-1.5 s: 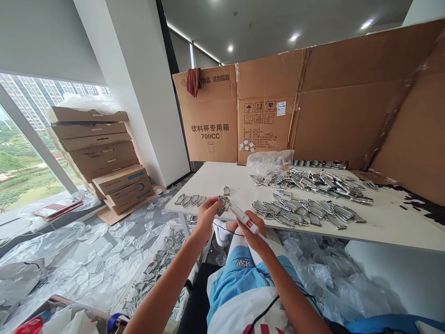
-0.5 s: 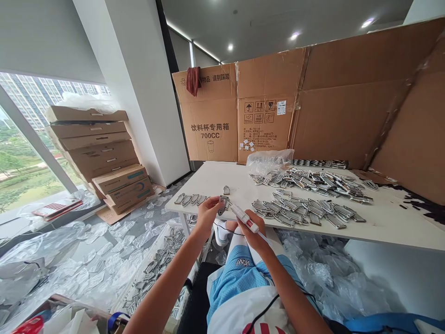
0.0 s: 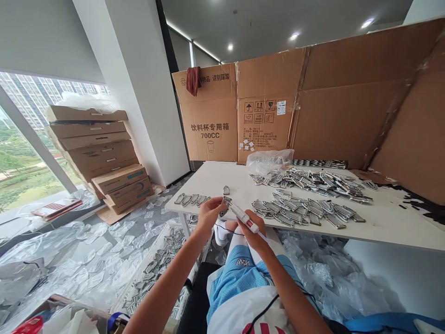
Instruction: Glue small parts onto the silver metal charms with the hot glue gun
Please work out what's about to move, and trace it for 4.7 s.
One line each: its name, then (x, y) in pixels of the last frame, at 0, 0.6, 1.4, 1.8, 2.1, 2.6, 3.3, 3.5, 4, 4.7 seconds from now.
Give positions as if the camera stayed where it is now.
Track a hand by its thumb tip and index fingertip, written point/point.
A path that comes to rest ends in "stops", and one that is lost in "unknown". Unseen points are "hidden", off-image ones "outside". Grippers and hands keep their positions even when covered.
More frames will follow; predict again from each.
silver metal charm: (225, 206) (225, 206) (226, 207) (226, 207) (226, 207) (225, 202) (219, 195) (221, 195) (221, 197) (220, 208)
left hand: (229, 205)/(227, 199) (229, 205)/(227, 200) (230, 205)/(228, 201) (230, 205)/(228, 201) (230, 205)/(228, 201) (229, 205)/(227, 200) (223, 196)/(217, 192) (223, 196)/(219, 193) (224, 198)/(220, 194) (222, 210)/(224, 207)

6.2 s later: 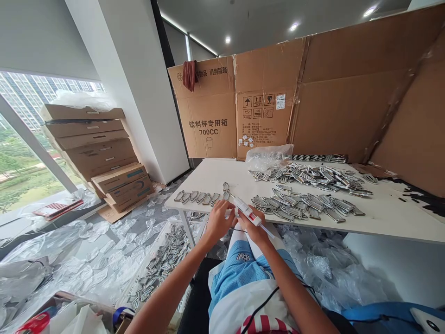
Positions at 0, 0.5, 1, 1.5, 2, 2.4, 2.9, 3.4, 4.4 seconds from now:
left hand: (232, 211)/(235, 211) (239, 229)/(241, 214) stops

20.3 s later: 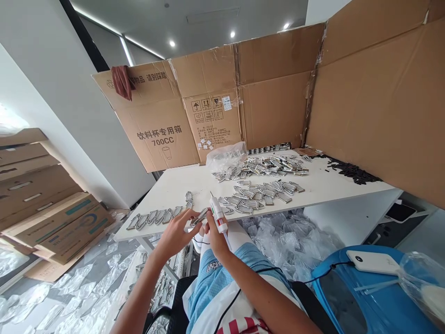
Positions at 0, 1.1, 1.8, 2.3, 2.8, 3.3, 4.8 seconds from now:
white glue tube with red label: (218, 214) (216, 217) (218, 217) (211, 221) (198, 231) (197, 234) (202, 232)
silver metal charm: (199, 218) (201, 223) (198, 225) (174, 213) (169, 211) (170, 210) (173, 211)
left hand: (201, 222)/(200, 218) (206, 233)/(199, 223) (207, 229)/(195, 234) (184, 210)/(179, 218) (178, 207)/(172, 214) stops
right hand: (208, 210)/(206, 212) (207, 214)/(208, 222) (207, 216)/(206, 221) (201, 219)/(202, 229) (189, 230)/(193, 241) (186, 233)/(192, 244) (192, 233)/(202, 248)

